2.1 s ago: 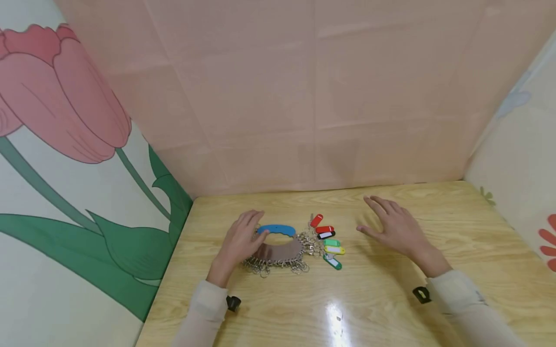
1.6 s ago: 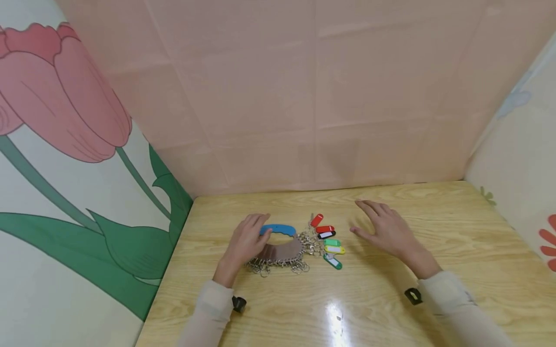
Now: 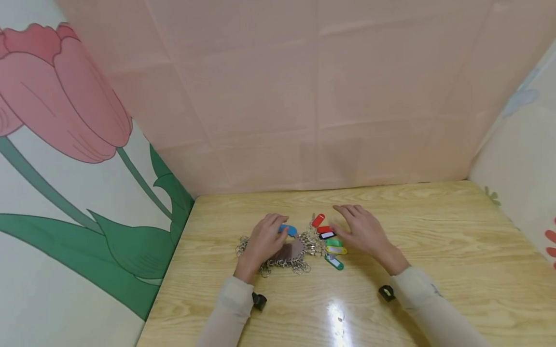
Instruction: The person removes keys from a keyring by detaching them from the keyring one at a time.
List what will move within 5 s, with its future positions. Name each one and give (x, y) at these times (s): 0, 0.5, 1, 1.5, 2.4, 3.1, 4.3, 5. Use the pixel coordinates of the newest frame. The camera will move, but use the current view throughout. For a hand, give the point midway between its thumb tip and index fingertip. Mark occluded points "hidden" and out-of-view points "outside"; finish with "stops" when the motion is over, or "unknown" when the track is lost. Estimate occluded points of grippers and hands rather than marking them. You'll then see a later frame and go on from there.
left hand: (299, 223) (303, 224) (306, 224) (310, 226) (317, 228) stops
right hand: (343, 217) (340, 215) (334, 220) (329, 224) (323, 226) (324, 230) (322, 227) (320, 226)

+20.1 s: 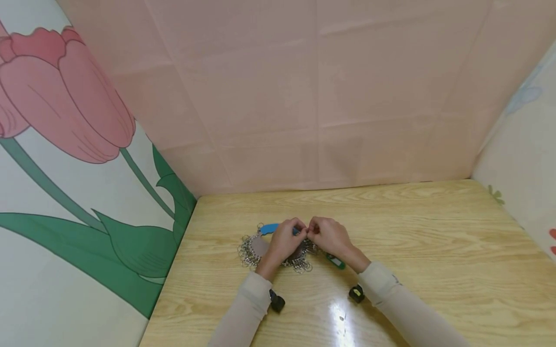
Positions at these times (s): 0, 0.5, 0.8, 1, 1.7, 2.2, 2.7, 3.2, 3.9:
red key tag with key: (315, 230) (315, 231) (315, 231) (315, 231) (317, 229) (319, 227) (321, 226) (324, 225) (330, 222)
right hand: (320, 233) (319, 234) (319, 234) (319, 234) (319, 233) (321, 231) (323, 229) (325, 227) (331, 223)

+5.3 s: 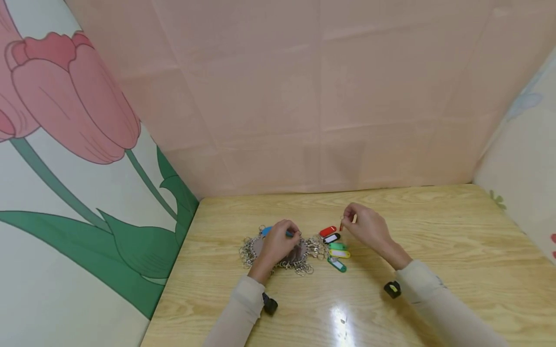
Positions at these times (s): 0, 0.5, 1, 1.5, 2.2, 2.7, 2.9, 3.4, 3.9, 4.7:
red key tag with key: (341, 227) (350, 225) (356, 223) (362, 222) (371, 223) (375, 223) (376, 222) (379, 222) (382, 223) (381, 229)
right hand: (356, 220) (364, 218) (371, 217) (377, 217) (386, 217) (391, 216) (394, 215) (402, 218) (408, 221) (398, 220)

